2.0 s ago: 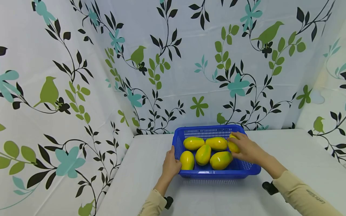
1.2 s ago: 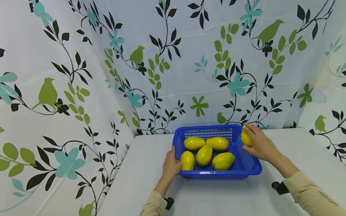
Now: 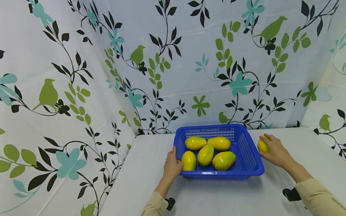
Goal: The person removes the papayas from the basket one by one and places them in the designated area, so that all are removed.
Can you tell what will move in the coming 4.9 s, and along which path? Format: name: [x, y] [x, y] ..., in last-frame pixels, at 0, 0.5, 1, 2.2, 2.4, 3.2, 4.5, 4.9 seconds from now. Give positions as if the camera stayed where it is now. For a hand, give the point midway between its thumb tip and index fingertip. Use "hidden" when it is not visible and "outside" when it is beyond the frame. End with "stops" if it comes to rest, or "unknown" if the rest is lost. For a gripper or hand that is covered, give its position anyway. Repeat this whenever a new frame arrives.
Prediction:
yellow papaya: [264, 145] [263, 150] [263, 153] [257, 148] stops
right hand: [256, 145] [256, 149] [256, 152] [231, 142] [224, 146] [217, 157] [213, 155] [212, 156]

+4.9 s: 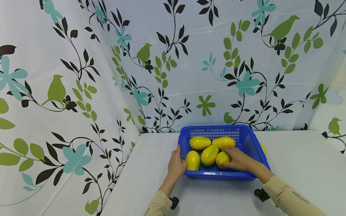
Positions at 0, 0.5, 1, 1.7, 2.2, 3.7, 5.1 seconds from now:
yellow papaya with green patch: [225, 159] [226, 159] [224, 159] [228, 155] [239, 148] [280, 148] [287, 163]
right hand: [217, 156] [218, 156] [217, 156] [220, 153] [231, 147] [273, 147] [280, 160]

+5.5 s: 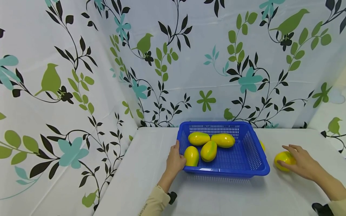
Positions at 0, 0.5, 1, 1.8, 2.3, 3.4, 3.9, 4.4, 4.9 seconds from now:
yellow papaya with green patch: [285, 161] [300, 163] stops
yellow papaya with green streak: [209, 151] [209, 151] [209, 151] [209, 151] [207, 151] [208, 148] [219, 145] [235, 143] [256, 140]
right hand: [276, 154] [251, 142] [224, 142] [206, 149] [202, 151] [201, 148] [211, 146] [227, 141] [249, 138]

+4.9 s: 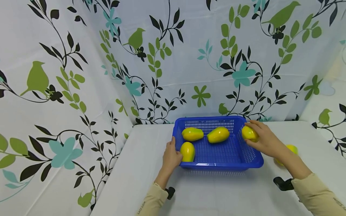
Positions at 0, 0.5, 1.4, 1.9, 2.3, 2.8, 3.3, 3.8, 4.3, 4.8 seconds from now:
yellow papaya with green streak: [250, 134] [275, 140] [301, 148] [300, 148] [298, 146] [280, 144] [271, 150] [268, 151] stops
right hand: [243, 132] [266, 138] [290, 145] [289, 145] [288, 142] [270, 142] [262, 148] [260, 148] [257, 136] [237, 127]

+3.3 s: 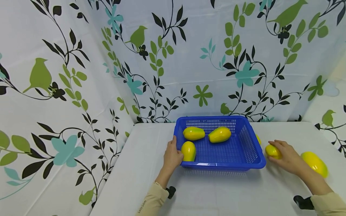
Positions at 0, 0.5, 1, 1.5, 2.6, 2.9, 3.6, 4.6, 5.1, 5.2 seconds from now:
right hand: [264, 150] [262, 149] [260, 137] [239, 128] [210, 126] [208, 128] [208, 131] [213, 136] stops

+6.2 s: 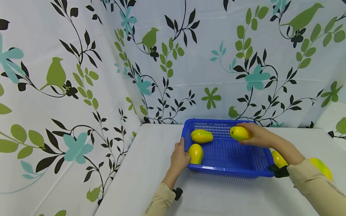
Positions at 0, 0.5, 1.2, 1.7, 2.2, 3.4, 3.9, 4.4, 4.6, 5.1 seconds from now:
elongated yellow papaya: [241, 134] [251, 133] [271, 132] [279, 136] [287, 138] [287, 141] [283, 141] [279, 141] stops
right hand: [234, 134] [244, 132] [264, 132] [271, 134] [282, 138] [285, 142] unknown

